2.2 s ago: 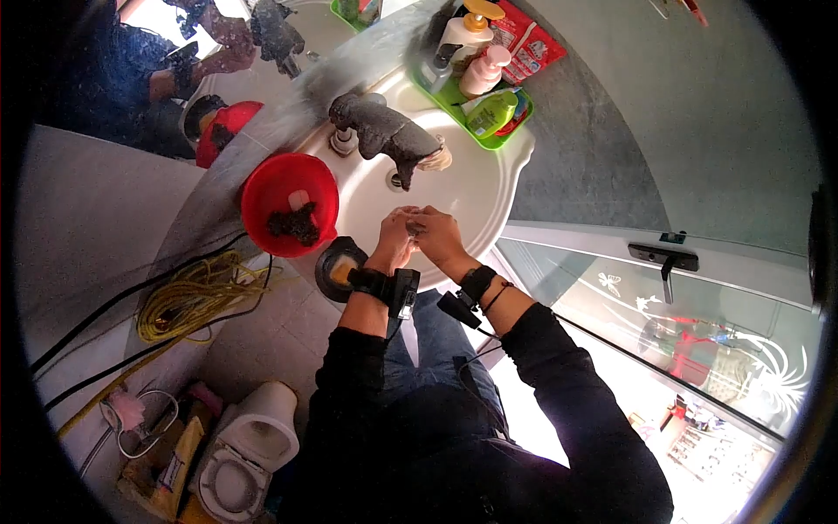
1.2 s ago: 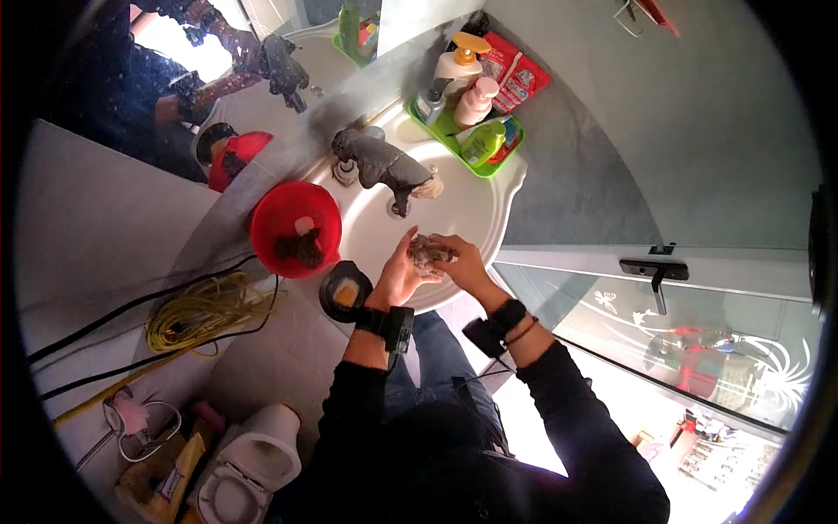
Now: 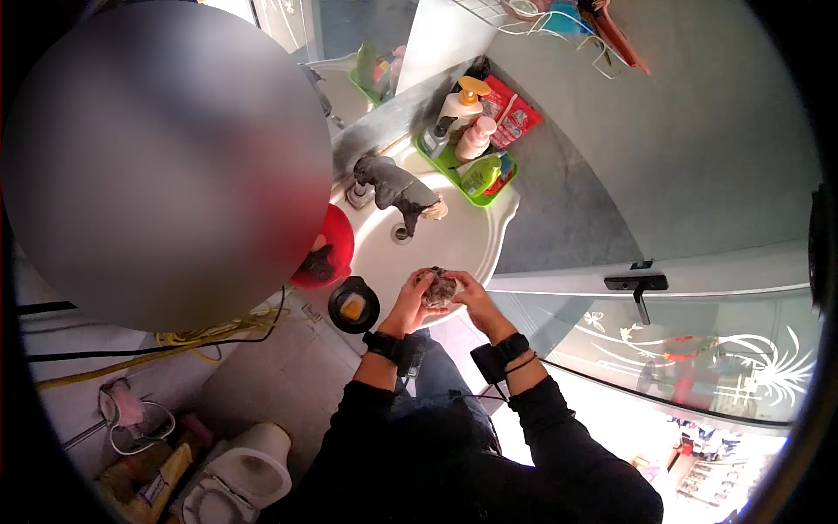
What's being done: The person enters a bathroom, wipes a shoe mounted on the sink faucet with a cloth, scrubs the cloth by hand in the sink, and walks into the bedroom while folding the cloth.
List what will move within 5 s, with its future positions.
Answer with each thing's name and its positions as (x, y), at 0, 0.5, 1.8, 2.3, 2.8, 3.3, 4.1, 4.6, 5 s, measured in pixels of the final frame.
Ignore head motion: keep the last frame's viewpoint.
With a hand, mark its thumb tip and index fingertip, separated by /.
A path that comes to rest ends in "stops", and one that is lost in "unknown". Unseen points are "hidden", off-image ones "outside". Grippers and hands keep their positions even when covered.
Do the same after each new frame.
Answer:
brown striped cloth: (439, 288) (432, 305) (649, 496) (661, 495) (669, 500) (677, 499) (701, 476) (711, 461) (713, 450)
left hand: (431, 280)/(435, 272) (425, 293)/(436, 293) (662, 490)/(666, 486) (667, 489)/(663, 490) (681, 492)/(675, 496) (691, 487)/(687, 489) (707, 472)/(706, 476) (716, 457)/(715, 461) (725, 442)/(724, 445)
right hand: (456, 295)/(454, 268) (460, 312)/(471, 285) (643, 501)/(644, 493) (660, 505)/(660, 500) (659, 516)/(658, 512) (675, 511)/(673, 510) (692, 480)/(696, 477) (697, 461)/(697, 462) (704, 457)/(703, 456)

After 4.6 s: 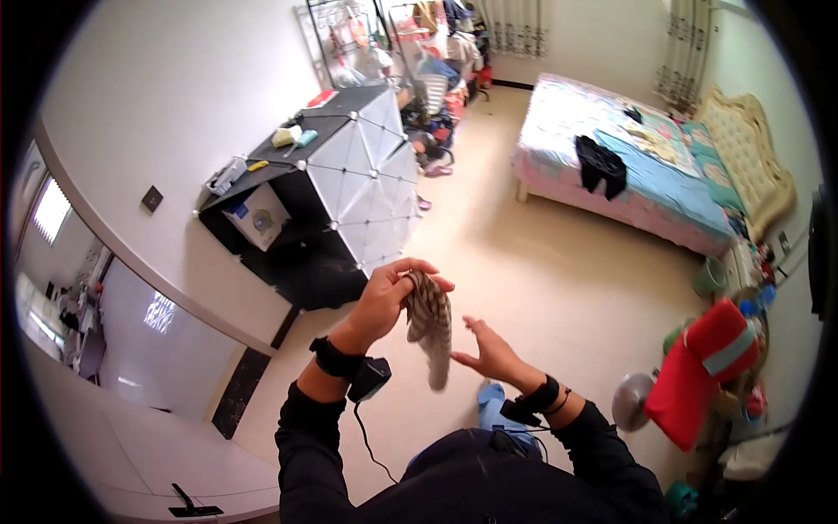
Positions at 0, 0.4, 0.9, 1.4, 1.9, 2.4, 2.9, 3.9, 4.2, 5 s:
brown striped cloth: (431, 325) (409, 230) (369, 162) (348, 127) (367, 95) (352, 82) (352, 88) (378, 74) stops
left hand: (412, 281)/(433, 275) (357, 203)/(373, 194) (317, 162)/(329, 164) (303, 130)/(315, 127) (355, 94)/(359, 97) (357, 85)/(355, 86) (336, 90)/(345, 86) (334, 78)/(334, 81) (318, 99)/(313, 98) (339, 77)/(334, 75)
right hand: (456, 355)/(466, 320) (452, 231)/(451, 232) (395, 148)/(396, 147) (383, 116)/(383, 121) (370, 89)/(365, 93) (363, 76)/(354, 74) (360, 77)/(354, 93) (387, 69)/(377, 73) stops

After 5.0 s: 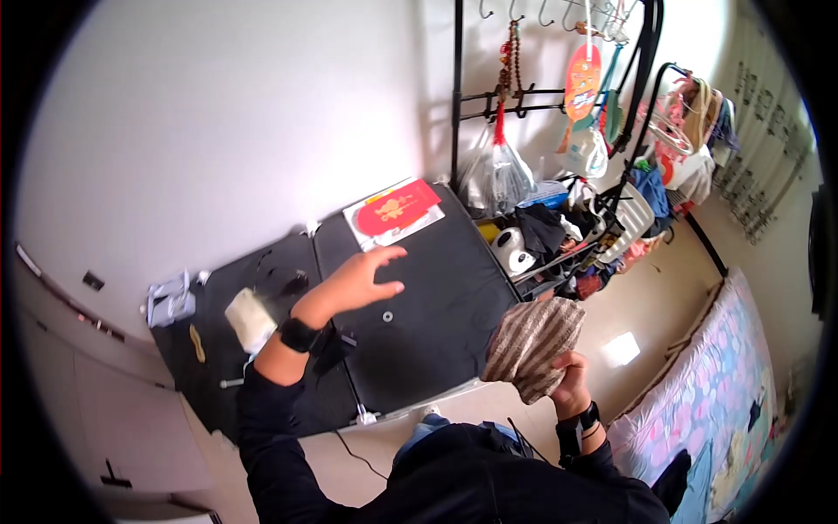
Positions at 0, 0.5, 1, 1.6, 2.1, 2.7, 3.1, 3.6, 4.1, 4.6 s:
brown striped cloth: (532, 346) (453, 469) outside hidden hidden hidden hidden hidden hidden hidden
left hand: (402, 291)/(405, 253) (439, 483)/(423, 457) outside unknown
right hand: (558, 363)/(536, 332) (491, 470)/(441, 460) outside unknown

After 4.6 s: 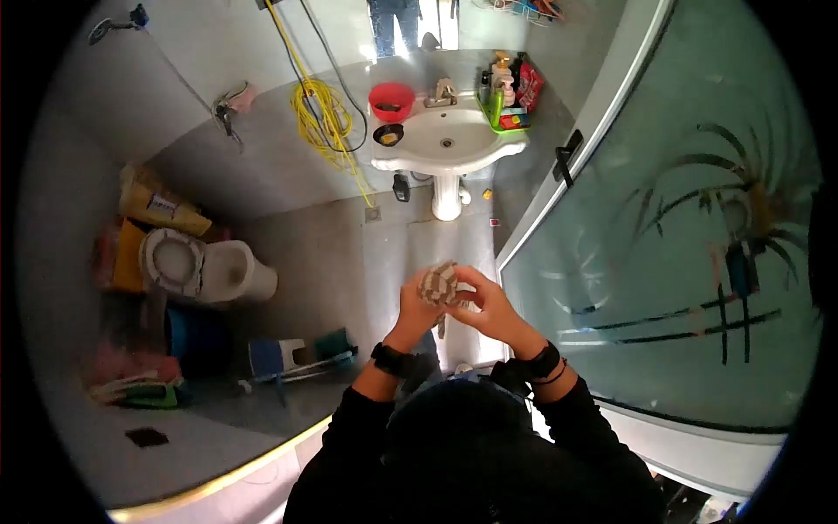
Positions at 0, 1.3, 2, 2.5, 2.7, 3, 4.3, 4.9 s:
brown striped cloth: (439, 284) (433, 116) (439, 115) (431, 111) (436, 113) (435, 119) (442, 130) (439, 120)
left hand: (453, 295)/(446, 266) (442, 126)/(433, 114) (435, 116)/(436, 114) (434, 113)/(437, 109) (433, 112)/(436, 109) (436, 118)/(436, 118) (440, 132)/(442, 127) (435, 127)/(437, 116)
right hand: (449, 311)/(449, 270) (441, 111)/(439, 108) (443, 98)/(424, 117) (436, 109)/(426, 117) (436, 115)/(428, 118) (430, 119)/(431, 119) (442, 132)/(444, 130) (440, 121)/(438, 121)

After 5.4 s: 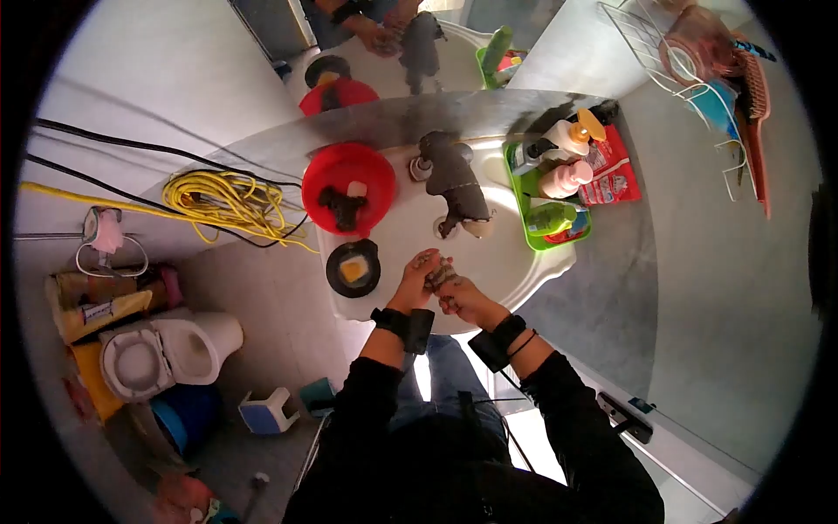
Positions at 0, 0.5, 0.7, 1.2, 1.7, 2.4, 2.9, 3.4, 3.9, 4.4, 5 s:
brown striped cloth: (439, 275) (438, 278) (437, 278) (453, 280) (460, 298) (445, 290) (447, 280) (449, 270) (451, 290) (442, 283) (442, 283)
left hand: (435, 257)/(440, 249) (435, 257)/(432, 261) (432, 254)/(431, 262) (440, 256)/(435, 254) (460, 276)/(462, 262) (452, 267)/(446, 272) (439, 254)/(440, 262) (433, 246)/(443, 256) (454, 263)/(449, 264) (446, 258)/(444, 270) (433, 263)/(429, 263)
right hand: (438, 291)/(440, 291) (445, 289)/(444, 283) (447, 284)/(449, 276) (458, 273)/(449, 273) (465, 288)/(437, 286) (434, 312)/(434, 294) (434, 287)/(447, 255) (447, 287)/(445, 275) (447, 294)/(449, 294) (433, 297)/(444, 277) (431, 294)/(441, 265)

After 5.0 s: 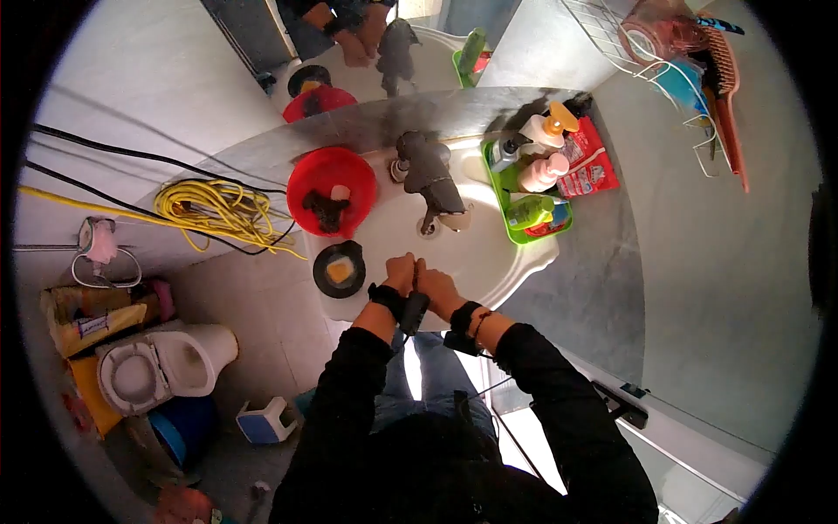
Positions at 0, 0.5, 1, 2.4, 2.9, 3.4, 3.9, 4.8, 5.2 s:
brown striped cloth: (426, 280) (425, 280) (438, 285) hidden (429, 279) (429, 288) (429, 291) (477, 419) outside
left hand: (417, 262)/(414, 263) (433, 271)/(426, 261) (432, 272)/(426, 255) (428, 261)/(423, 261) (431, 264)/(429, 262) (431, 277)/(429, 268) (421, 284)/(421, 273) (486, 405)/(488, 412) outside
right hand: (415, 291)/(424, 262) (429, 299)/(442, 251) (448, 271)/(427, 283) (421, 284)/(431, 274) (424, 299)/(429, 266) (470, 279)/(465, 251) (474, 297)/(477, 277) (491, 470)/(499, 457) outside

